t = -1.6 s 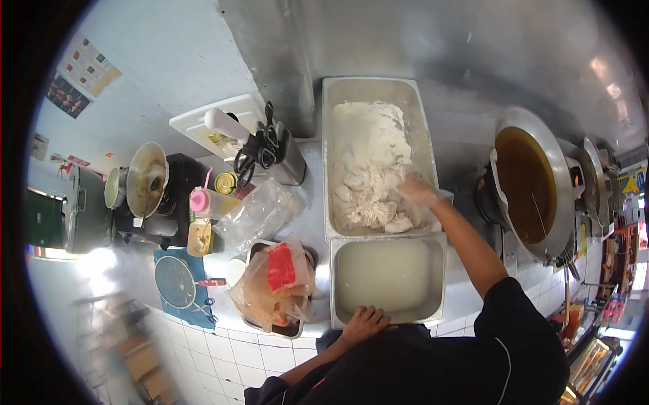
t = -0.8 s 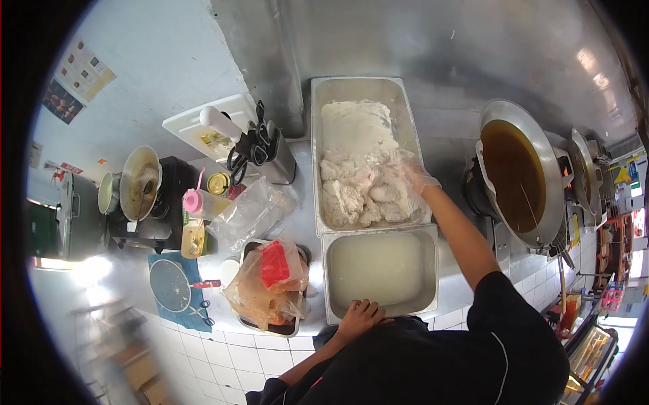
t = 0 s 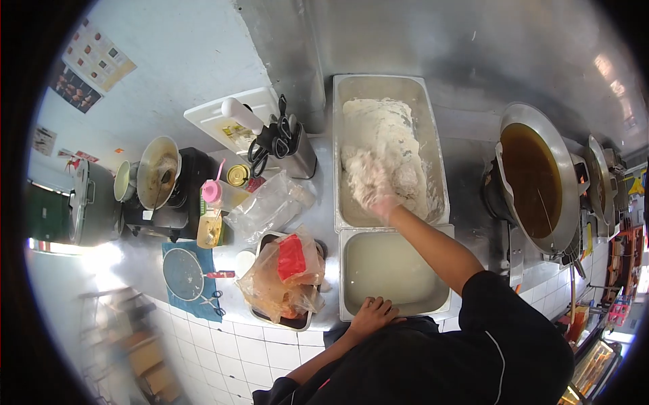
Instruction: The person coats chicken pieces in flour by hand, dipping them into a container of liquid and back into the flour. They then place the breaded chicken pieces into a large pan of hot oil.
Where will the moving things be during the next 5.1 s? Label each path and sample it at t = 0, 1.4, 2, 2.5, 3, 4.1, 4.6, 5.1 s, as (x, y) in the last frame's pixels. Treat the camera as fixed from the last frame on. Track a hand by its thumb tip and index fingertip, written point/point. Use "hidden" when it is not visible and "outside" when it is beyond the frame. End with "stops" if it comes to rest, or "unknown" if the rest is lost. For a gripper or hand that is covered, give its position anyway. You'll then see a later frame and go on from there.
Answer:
flour-coated chicken piece: (369, 180) (362, 165) (374, 166) (386, 200) (407, 202) (371, 183) (372, 141) (372, 141)
right hand: (373, 161)/(358, 159) (345, 148)/(349, 146) (376, 174)/(374, 168) (384, 195)/(389, 187) (406, 185)/(409, 180) (389, 200)/(376, 193) (398, 211)/(404, 213) (350, 185)/(342, 190)

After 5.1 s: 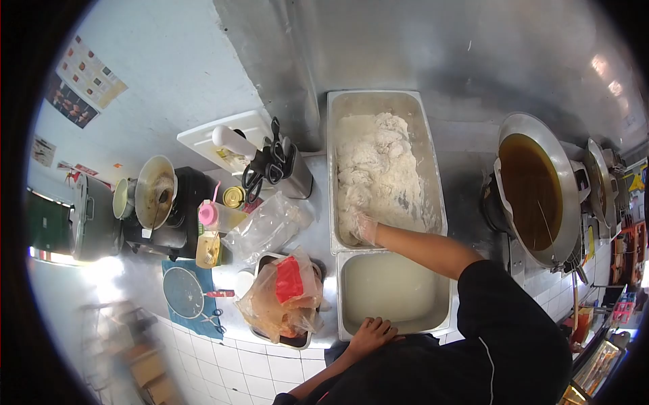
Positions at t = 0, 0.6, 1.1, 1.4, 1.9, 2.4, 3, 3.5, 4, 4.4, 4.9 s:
flour-coated chicken piece: (369, 159) (363, 154) (368, 173) (368, 173) (382, 210) (389, 212) (400, 213) (395, 220) (374, 184) (364, 179) hidden
flour-coated chicken piece: (355, 221) (358, 224) (359, 225) (359, 225) (359, 225) (359, 225) (359, 225) (359, 225) (359, 225) (373, 223) hidden
left hand: (395, 336)/(393, 329) (388, 333)/(391, 328) (385, 332)/(392, 328) (384, 329)/(390, 326) (392, 334)/(392, 328) (392, 335)/(393, 330) (399, 337)/(391, 331) (401, 338)/(390, 331) (400, 337)/(390, 331) (397, 337)/(392, 330) (399, 330)/(394, 326)
right hand: (347, 205)/(339, 209) (364, 161)/(368, 162) (385, 130)/(386, 130) (351, 143)/(351, 141) (377, 204)/(380, 202) (380, 194)/(379, 187) (391, 194)/(387, 195) (403, 220)/(405, 217) (388, 169)/(372, 174) (377, 239)/(378, 230) (377, 212)/(371, 211)

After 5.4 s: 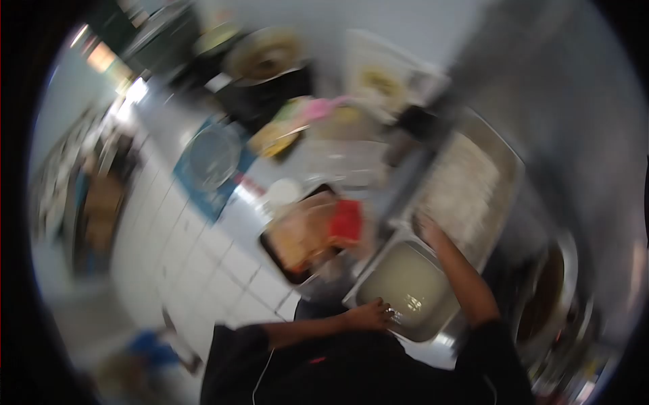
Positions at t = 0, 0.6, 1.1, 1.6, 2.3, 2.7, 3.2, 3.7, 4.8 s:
flour-coated chicken piece: hidden (452, 186) (465, 196) (465, 196) (465, 196) (475, 191) (465, 205) (506, 197) (506, 197)
flour-coated chicken piece: hidden hidden hidden (499, 171) (499, 171) (499, 171) (499, 171) (478, 155) (507, 175)
left hand: (383, 325)/(389, 322) (384, 326)/(392, 322) (392, 334)/(390, 324) (392, 332)/(391, 322) (392, 332)/(391, 323) (388, 329)/(387, 320) (391, 331)/(390, 322) (382, 320)/(392, 320) (379, 321)/(388, 322)
right hand: (417, 221)/(415, 211) (457, 174)/(458, 174) (425, 233)/(431, 229) (440, 225)/(447, 220) (439, 194)/(425, 192) (474, 183)/(471, 179) (448, 206)/(450, 206) (448, 152)/(452, 153) (480, 178)/(479, 177)

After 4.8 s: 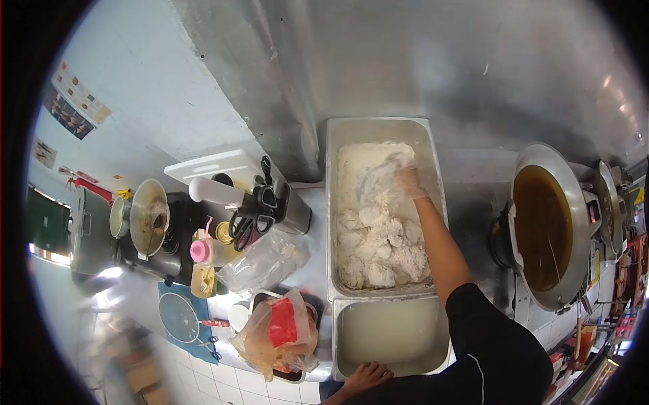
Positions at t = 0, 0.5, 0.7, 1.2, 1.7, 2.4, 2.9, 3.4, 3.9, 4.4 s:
flour-coated chicken piece: (391, 233) (391, 233) (365, 231) (382, 263) (382, 213) (390, 238) (401, 245) (393, 238) (388, 240) (383, 256)
flour-coated chicken piece: (373, 216) (373, 216) (348, 232) hidden hidden hidden hidden hidden hidden hidden
left hand: (380, 374)/(388, 371) (381, 374)/(387, 371) (382, 375)/(387, 370) (397, 381)/(385, 375) stops
right hand: (395, 172)/(395, 170) (339, 170)/(339, 169) (349, 206)/(346, 203) (377, 251)/(378, 240) (361, 261)/(366, 255) (398, 250)/(404, 241) (402, 237)/(409, 226) (395, 242)/(390, 238) (391, 272)/(393, 262) (385, 261)/(382, 256)

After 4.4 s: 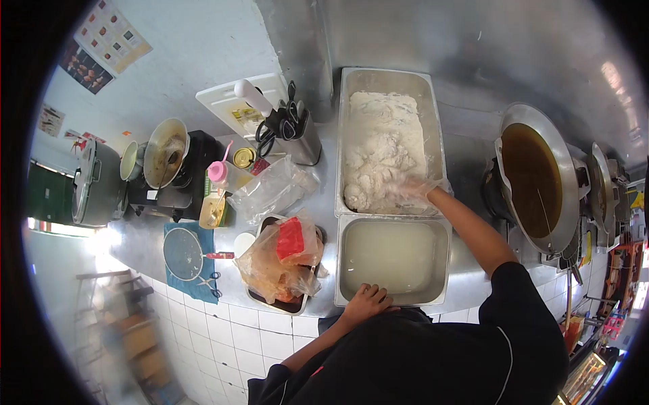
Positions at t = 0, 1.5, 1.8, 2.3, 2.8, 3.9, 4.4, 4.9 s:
flour-coated chicken piece: (385, 184) (387, 160) (395, 164) (389, 178) (377, 174) (396, 166) (409, 185) (384, 177)
left hand: (396, 307)/(385, 300) (396, 309)/(387, 301) (395, 307)/(386, 300) (382, 302)/(386, 298) (381, 303)/(387, 299) (397, 310)/(385, 302) stops
right hand: (388, 183)/(385, 182) (378, 204)/(379, 198) (400, 166)/(397, 157) (392, 172)/(398, 170) (358, 154)/(358, 149) (390, 155)/(395, 148) (407, 188)/(408, 181) (384, 179)/(384, 174)

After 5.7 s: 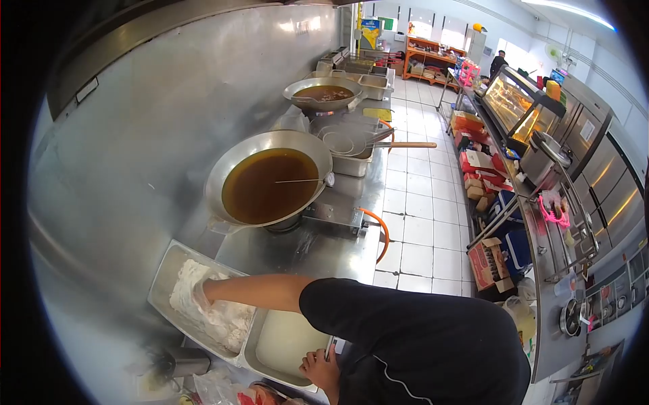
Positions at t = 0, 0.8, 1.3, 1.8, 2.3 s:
flour-coated chicken piece: (211, 306) (212, 312) (189, 261) (268, 181) (270, 189)
right hand: (207, 309)/(206, 302) (202, 311)/(199, 307) (182, 244)/(180, 243) (257, 180)/(264, 178) (264, 186)/(267, 184)

